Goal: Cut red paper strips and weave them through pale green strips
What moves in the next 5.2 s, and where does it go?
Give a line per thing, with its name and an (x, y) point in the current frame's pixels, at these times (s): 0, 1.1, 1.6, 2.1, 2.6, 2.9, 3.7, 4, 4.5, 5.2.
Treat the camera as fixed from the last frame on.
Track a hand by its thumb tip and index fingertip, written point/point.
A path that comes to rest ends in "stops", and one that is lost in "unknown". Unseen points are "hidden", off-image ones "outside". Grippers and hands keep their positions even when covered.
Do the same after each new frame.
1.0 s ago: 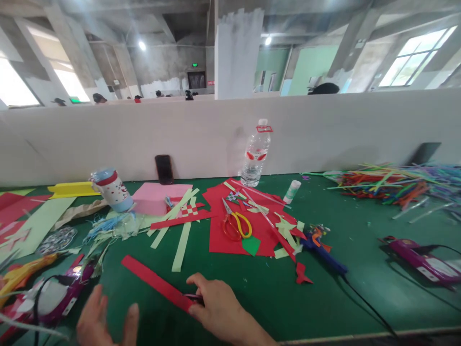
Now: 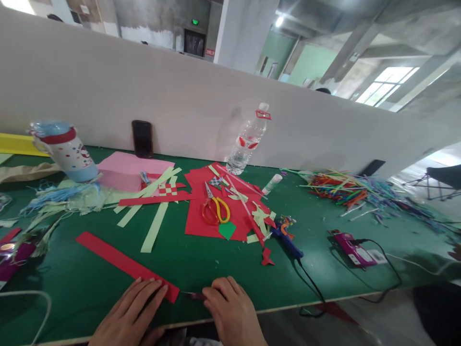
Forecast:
purple craft knife: (198, 296) (192, 291) (192, 291) (190, 287) (186, 285) (187, 283) (185, 281) stops
left hand: (163, 322)/(166, 288) (154, 316)/(173, 298) (153, 315)/(173, 298) (154, 315)/(174, 298) (163, 319)/(175, 297) (166, 324)/(174, 298) (168, 322)/(175, 296) (158, 313)/(175, 294) (151, 309)/(175, 293) (156, 313)/(175, 294)
right hand: (211, 299)/(203, 296) (203, 291)/(196, 288) (202, 291)/(196, 288) (201, 284)/(195, 286) (196, 284)/(191, 283) (198, 281)/(192, 280) (193, 280)/(187, 277) stops

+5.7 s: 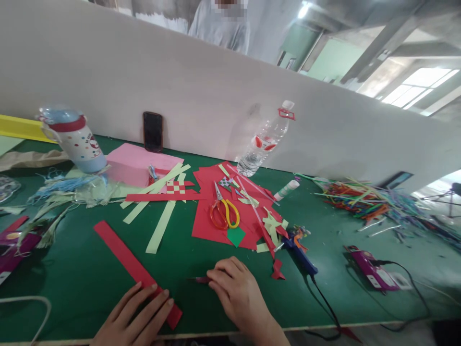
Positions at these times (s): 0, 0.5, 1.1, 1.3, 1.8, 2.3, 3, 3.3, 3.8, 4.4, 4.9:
long red paper strip: (138, 273) outside (162, 326) (171, 315) (161, 287) (142, 289) (146, 284) stops
purple craft knife: (204, 280) (219, 269) (216, 267) (211, 239) (214, 216) (141, 216) (173, 276) (168, 285) (167, 286) (157, 279) (157, 277)
left hand: (162, 329)/(174, 306) (126, 295)/(135, 289) (175, 267)/(168, 246) (181, 272)/(171, 238) (150, 296)/(153, 253) (136, 300)/(149, 283) (140, 292)/(142, 268) (140, 294)/(140, 267) (141, 295)/(139, 266) (139, 292)/(141, 273) (137, 294)/(142, 277)
right hand: (213, 278)/(206, 278) (225, 271)/(216, 268) (188, 277)/(183, 271) (187, 244)/(192, 255) (198, 214)/(201, 225) (129, 221)/(130, 222) (188, 282)/(176, 276) (186, 290)/(171, 283) (184, 292)/(169, 284) (173, 284)/(161, 276) (173, 279)/(162, 275)

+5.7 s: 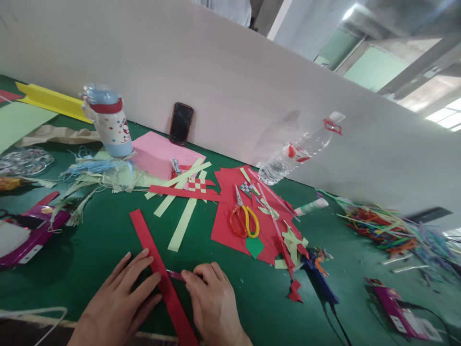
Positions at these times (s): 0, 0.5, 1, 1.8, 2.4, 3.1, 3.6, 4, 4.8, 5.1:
purple craft knife: (176, 276) (177, 275) (174, 271) (174, 266) (172, 267) (171, 265) (173, 264) (174, 270) (175, 267) (172, 266)
right hand: (194, 281)/(182, 274) (193, 278)/(181, 272) (191, 275)/(180, 269) (191, 271)/(178, 265) (187, 271)/(176, 265) (188, 271)/(176, 264) (189, 269)/(177, 262) (191, 275)/(179, 268) (191, 271)/(179, 266) (188, 271)/(177, 264)

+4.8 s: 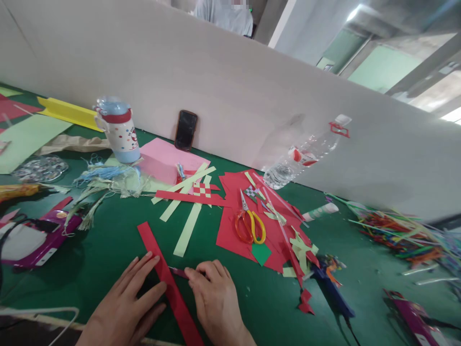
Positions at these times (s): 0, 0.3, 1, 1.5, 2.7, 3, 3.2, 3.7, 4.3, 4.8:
purple craft knife: (180, 273) (177, 272) (177, 273) (179, 271) (176, 268) (177, 266) (174, 265) (175, 264) (177, 271) (177, 270)
left hand: (157, 296)/(165, 283) (156, 296)/(164, 284) (157, 295)/(169, 281) (157, 296)/(169, 280) (157, 296)/(167, 280) (156, 295)/(167, 281) (157, 297)/(167, 282) (158, 297)/(166, 282) (152, 303)/(167, 280) (150, 303)/(168, 281)
right hand: (196, 278)/(184, 271) (193, 277)/(181, 270) (194, 277)/(182, 271) (194, 276)/(183, 270) (191, 273)/(180, 267) (190, 272)/(180, 265) (188, 272)/(177, 265) (187, 269)/(177, 262) (191, 277)/(181, 272) (191, 275)/(180, 270)

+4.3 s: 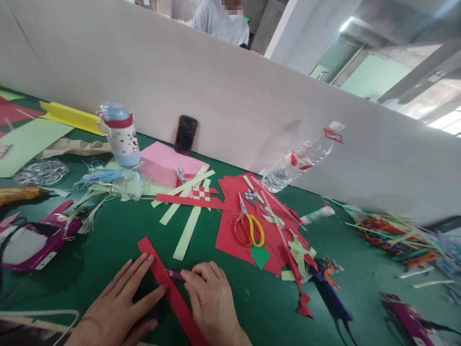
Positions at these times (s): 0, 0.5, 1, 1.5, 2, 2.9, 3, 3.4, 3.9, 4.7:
purple craft knife: (176, 275) (176, 274) (173, 271) (174, 269) (172, 267) (171, 264) (172, 265) (171, 264) (174, 274) (173, 270)
left hand: (152, 307)/(167, 283) (149, 307)/(168, 285) (149, 307)/(166, 285) (149, 307)/(163, 286) (148, 306)/(164, 286) (150, 306)/(165, 287) (149, 306)/(165, 287) (149, 310)/(166, 288) (146, 323)/(167, 282) (146, 327)/(164, 282)
right hand: (191, 280)/(181, 275) (191, 278)/(180, 273) (188, 275)/(177, 270) (189, 274)/(178, 269) (185, 273)/(176, 267) (185, 269)/(175, 264) (185, 269)/(175, 264) (183, 266)/(174, 263) (188, 277)/(178, 272) (187, 275)/(176, 271)

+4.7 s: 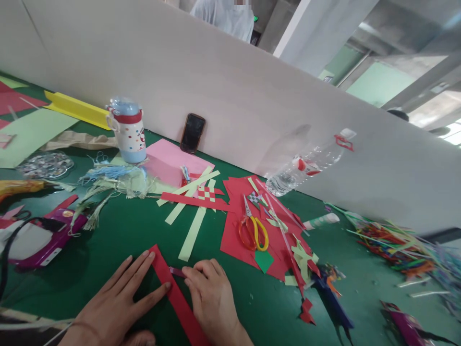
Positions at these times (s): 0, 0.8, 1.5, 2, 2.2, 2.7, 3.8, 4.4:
long red paper strip: (178, 301) (178, 300) (178, 299) (178, 299) (178, 299) (178, 299) (217, 285) (203, 217)
purple craft knife: (179, 272) (177, 267) (174, 263) (171, 263) (175, 259) (197, 248) (250, 272) (250, 272)
long red paper strip: hidden hidden hidden hidden hidden hidden (223, 340) (195, 220)
right hand: (192, 277)/(182, 273) (190, 272)/(180, 267) (186, 268)/(176, 264) (185, 268)/(176, 264) (187, 267)/(177, 262) (208, 255)/(200, 246) (219, 301)/(218, 282) (234, 220)/(229, 208)

